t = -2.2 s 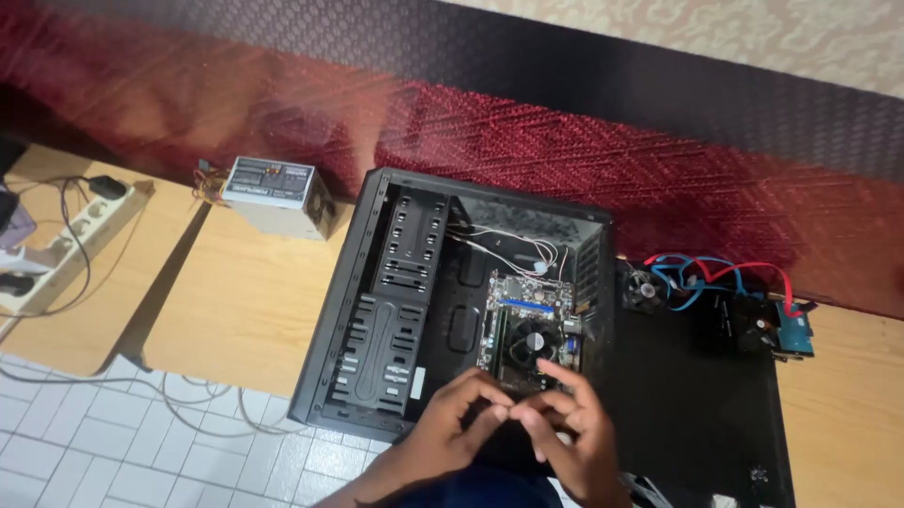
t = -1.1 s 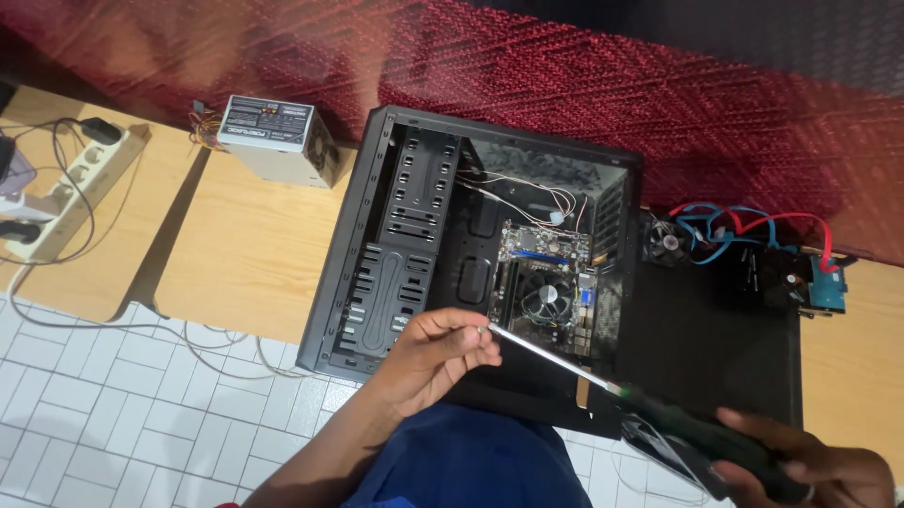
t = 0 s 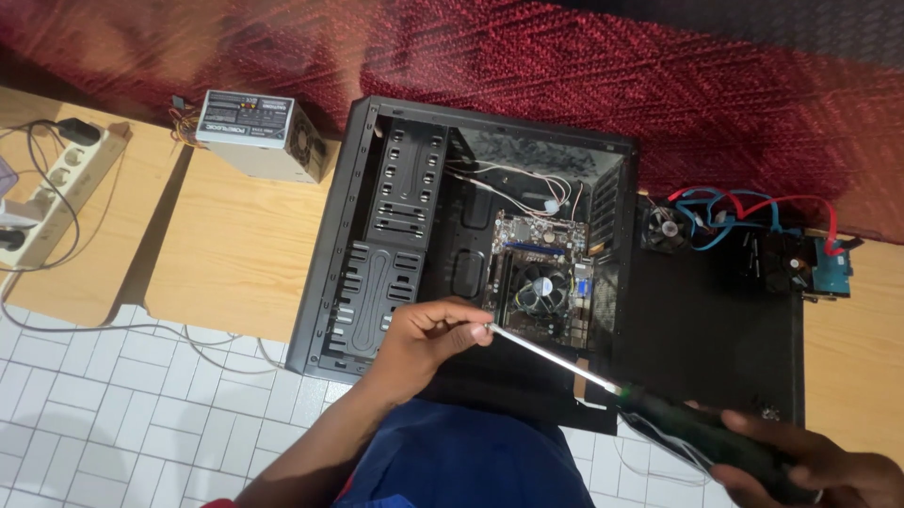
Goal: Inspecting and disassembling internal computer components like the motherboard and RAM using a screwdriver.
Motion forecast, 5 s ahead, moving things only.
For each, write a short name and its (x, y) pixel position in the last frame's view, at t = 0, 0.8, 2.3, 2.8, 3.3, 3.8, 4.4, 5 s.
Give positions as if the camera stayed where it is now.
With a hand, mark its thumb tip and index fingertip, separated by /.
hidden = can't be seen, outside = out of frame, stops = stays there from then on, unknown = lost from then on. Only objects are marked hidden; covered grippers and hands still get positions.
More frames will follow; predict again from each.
green-handled screwdriver: (646, 404) (550, 371) (566, 208) (556, 211) (550, 217) (547, 217) (522, 202) (522, 200)
small silver screw: (487, 326) (448, 325) hidden hidden hidden hidden hidden hidden
left hand: (481, 334)/(489, 319) (442, 324)/(458, 325) (494, 271)/(479, 266) (495, 274)/(482, 260) (494, 270)/(483, 256) (496, 270)/(484, 255) (503, 288)/(497, 275) (505, 318)/(516, 268)
right hand: (780, 476)/(747, 433) (631, 389)/(611, 379) (607, 200)/(625, 181) (588, 208)/(604, 188) (575, 211)/(588, 190) (567, 214)/(579, 192) (513, 208)/(518, 175) (521, 209)/(513, 186)

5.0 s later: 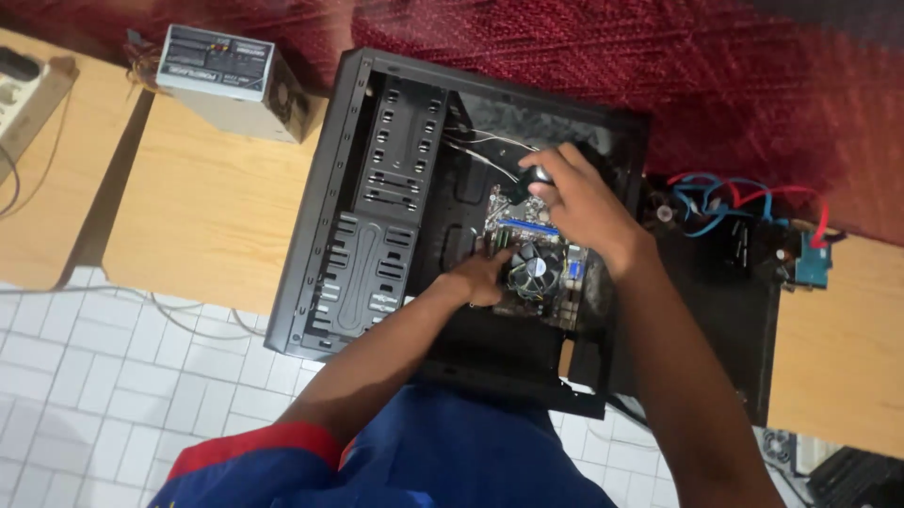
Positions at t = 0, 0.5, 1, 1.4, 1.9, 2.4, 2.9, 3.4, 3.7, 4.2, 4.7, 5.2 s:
green-handled screwdriver: (530, 181) (507, 189) (523, 180) (528, 189) (526, 187) (525, 190) (511, 196) (512, 201) (519, 208) (513, 202) (522, 195) (526, 200)
right hand: (528, 190)/(522, 165) (501, 201)/(495, 179) (529, 187)/(514, 161) (518, 184)/(534, 166) (523, 192)/(525, 167) (522, 197)/(528, 172) (522, 198)/(509, 171) (535, 196)/(511, 180) (509, 198)/(534, 185) (525, 216)/(505, 181) (532, 195)/(532, 177) (521, 202)/(542, 180)

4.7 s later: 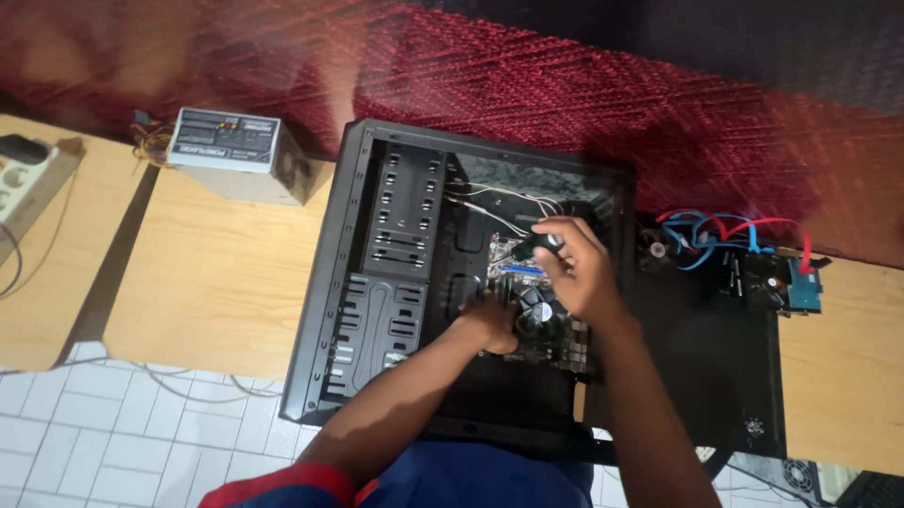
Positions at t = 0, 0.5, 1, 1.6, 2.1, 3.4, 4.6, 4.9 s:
left hand: (511, 337)/(514, 299) (510, 336)/(513, 302) (512, 335)/(511, 303) (512, 338)/(513, 303) (511, 340)/(510, 315) (507, 342)/(514, 305) (507, 340)/(507, 311) (510, 340)/(508, 316)
right hand: (538, 247)/(536, 230) (526, 253)/(544, 231) (540, 264)/(535, 233) (540, 257)/(535, 234) (522, 268)/(509, 236) (536, 259)/(524, 230) (535, 260)/(521, 234) (523, 243)/(525, 222)

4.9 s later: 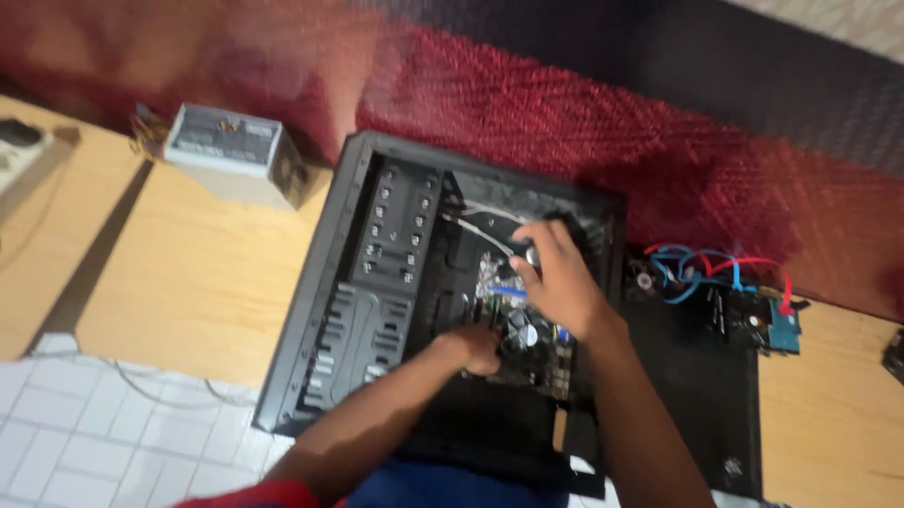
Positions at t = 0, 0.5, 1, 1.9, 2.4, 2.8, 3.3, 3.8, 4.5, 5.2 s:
green-handled screwdriver: (521, 261) (510, 264) (519, 261) (513, 267) (516, 275) (517, 274) (517, 272) (518, 271) (500, 265) (593, 206)
left hand: (496, 359)/(496, 334) (499, 356)/(489, 345) (502, 361)/(489, 348) (498, 359)/(490, 343) (498, 361)/(485, 351) (501, 364)/(489, 350) (503, 366)/(493, 345) (499, 360)/(491, 347) (499, 364)/(490, 348) (488, 364)/(498, 343)
right hand: (515, 261)/(519, 240) (505, 277)/(504, 251) (525, 273)/(515, 244) (504, 275)/(509, 250) (511, 281)/(522, 261) (501, 282)/(520, 266) (504, 283)/(523, 262) (504, 275)/(545, 269) (509, 276)/(512, 257) (654, 247)/(665, 222)

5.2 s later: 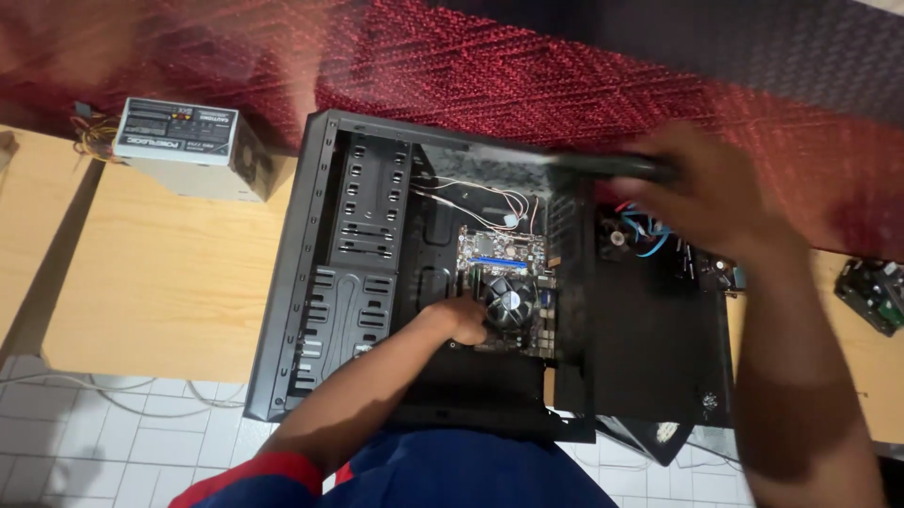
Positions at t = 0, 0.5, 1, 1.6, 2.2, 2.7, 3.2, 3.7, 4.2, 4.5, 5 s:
green-handled screwdriver: (565, 164) (795, 439) (697, 464) (712, 380) (681, 370) (692, 368) (671, 363) (746, 405) (728, 399) (720, 389) (725, 389)
left hand: (477, 333)/(485, 312) (475, 340)/(468, 334) (490, 345)/(482, 316) (486, 339)/(484, 308) (491, 338)/(489, 310) (493, 336)/(484, 322) (498, 336)/(487, 304) (501, 333)/(493, 298) (495, 334)/(485, 308) stops
right hand: (626, 197)/(635, 173) (763, 465)/(749, 447) (663, 446)/(668, 448) (696, 397)/(702, 402) (662, 374)/(684, 390) (667, 381)/(668, 374) (648, 368)/(662, 375) (709, 405)/(718, 408) (705, 394)/(722, 411) (708, 395)/(722, 399) (708, 390)/(725, 401)

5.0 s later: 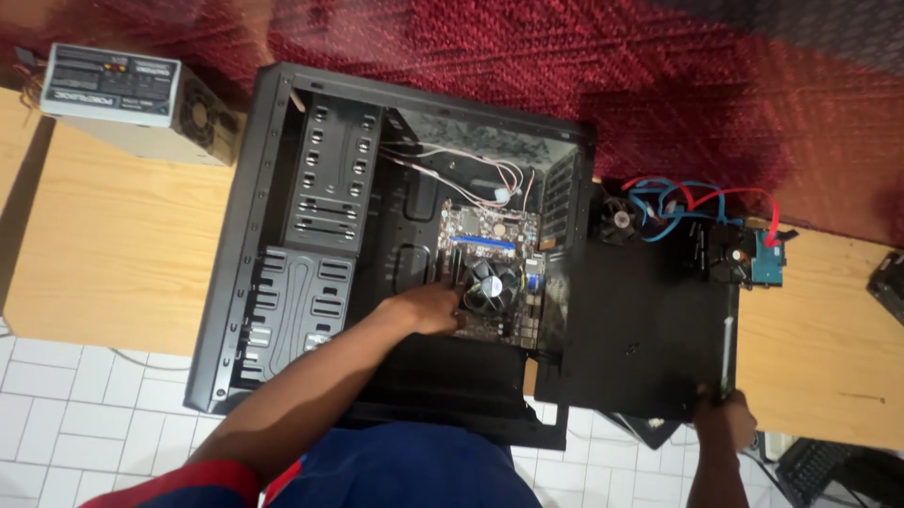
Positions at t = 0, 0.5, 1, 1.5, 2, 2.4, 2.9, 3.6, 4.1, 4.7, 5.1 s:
green-handled screwdriver: (725, 385) (678, 373) (606, 378) (587, 433) (601, 442) (578, 452) (515, 392) (597, 344) (617, 247) (596, 204) (569, 198)
small silver screw: hidden hidden (515, 373) (474, 392) (483, 407) (462, 414) (405, 326) hidden hidden hidden hidden
left hand: (467, 322)/(464, 289) (572, 381)/(596, 350) (521, 384)/(521, 375) (481, 413)/(475, 388) (484, 421)/(484, 409) (461, 420)/(466, 419) (409, 365)/(419, 357) (464, 321)/(449, 246) (460, 235)/(414, 206) (477, 255)/(441, 235) (479, 251)/(438, 229)
right hand: (706, 385)/(723, 397) (626, 362)/(637, 365) (576, 396)/(561, 381) (581, 449)/(597, 410) (611, 458)/(614, 422) (610, 485)/(614, 451) (569, 441)/(566, 399) (665, 406)/(665, 375) (630, 258)/(677, 246) (576, 204)/(617, 200) (550, 195)/(590, 184)

